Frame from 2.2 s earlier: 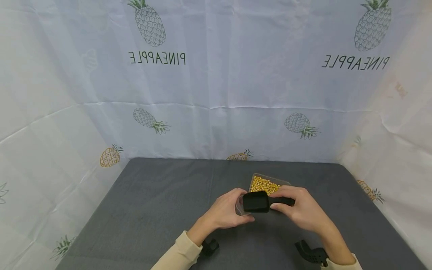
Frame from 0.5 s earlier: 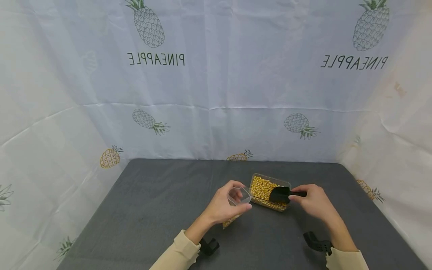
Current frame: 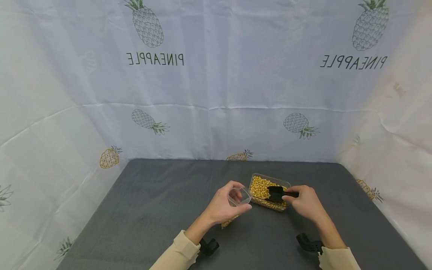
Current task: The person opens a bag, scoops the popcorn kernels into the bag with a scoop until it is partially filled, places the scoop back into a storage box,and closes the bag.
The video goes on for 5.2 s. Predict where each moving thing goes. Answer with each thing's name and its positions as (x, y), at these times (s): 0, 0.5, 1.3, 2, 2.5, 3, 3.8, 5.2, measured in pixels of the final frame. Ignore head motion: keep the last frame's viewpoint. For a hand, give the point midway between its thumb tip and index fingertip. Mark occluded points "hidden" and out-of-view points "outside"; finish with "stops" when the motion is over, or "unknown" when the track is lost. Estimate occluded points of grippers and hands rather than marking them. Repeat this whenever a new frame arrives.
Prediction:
black plastic scoop: (280, 194) (277, 194) (282, 192) (286, 190) (284, 189) (280, 189) (272, 192) (259, 201)
left hand: (247, 199) (248, 199) (247, 198) (246, 198) (245, 199) (246, 200) (247, 203) (251, 209)
right hand: (285, 197) (280, 198) (288, 195) (293, 193) (292, 192) (289, 191) (282, 195) (265, 205)

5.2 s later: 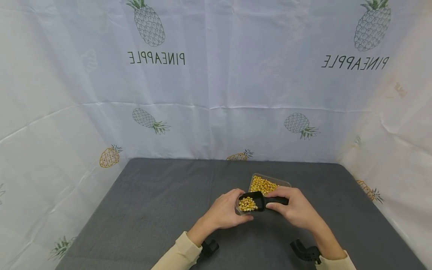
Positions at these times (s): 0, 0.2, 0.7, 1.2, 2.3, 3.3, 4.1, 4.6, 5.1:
black plastic scoop: (260, 201) (258, 202) (256, 204) (260, 201) (275, 190) (289, 190) (289, 187) (282, 190) (281, 190)
small clear plastic bag: (239, 211) (239, 212) (238, 211) (237, 208) (238, 203) stops
left hand: (251, 209) (251, 209) (251, 210) (250, 207) (247, 202) stops
right hand: (265, 205) (264, 205) (261, 208) (266, 204) (284, 193) (298, 193) (295, 190) (288, 193) (286, 194)

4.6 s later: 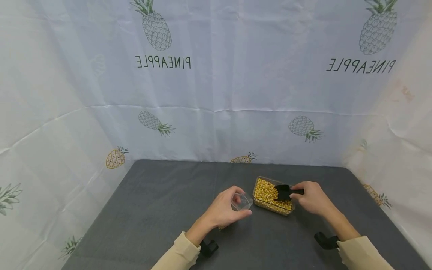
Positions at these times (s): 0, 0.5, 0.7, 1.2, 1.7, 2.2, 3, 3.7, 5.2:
black plastic scoop: (287, 193) (285, 193) (285, 193) (283, 193) (280, 193) (280, 193) (288, 195) (289, 195) (273, 195)
right hand: (292, 196) (290, 197) (290, 198) (289, 197) (285, 197) (284, 197) (295, 199) (297, 198) (282, 198)

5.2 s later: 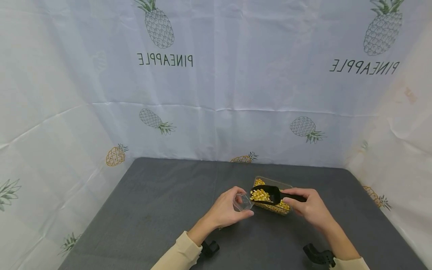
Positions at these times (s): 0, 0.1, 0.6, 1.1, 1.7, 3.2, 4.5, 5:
black plastic scoop: (274, 196) (273, 196) (266, 199) (264, 198) (260, 197) (260, 198) (284, 198) (290, 198)
right hand: (283, 198) (282, 199) (275, 202) (273, 201) (268, 198) (267, 198) (293, 200) (299, 199)

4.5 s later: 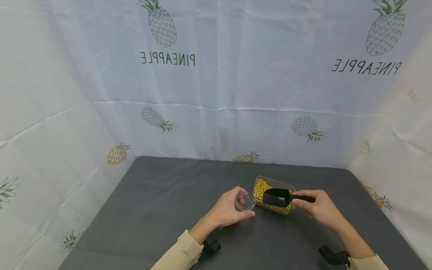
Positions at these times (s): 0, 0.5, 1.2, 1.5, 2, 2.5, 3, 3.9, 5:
right hand: (294, 200) (300, 199) (299, 199) (296, 202) (290, 202) (285, 202) (282, 203) (288, 202) (295, 200)

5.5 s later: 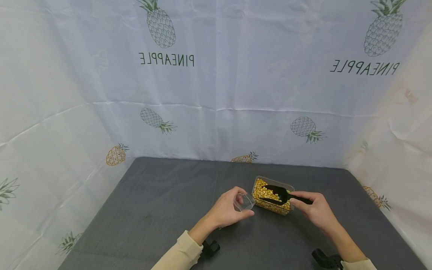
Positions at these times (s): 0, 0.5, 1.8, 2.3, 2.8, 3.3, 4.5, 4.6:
black plastic scoop: (282, 195) (275, 196) (263, 198) (259, 198) (256, 198) (257, 199) (275, 196) (277, 195)
right hand: (292, 199) (284, 198) (271, 199) (267, 198) (261, 201) (263, 201) (284, 198) (285, 198)

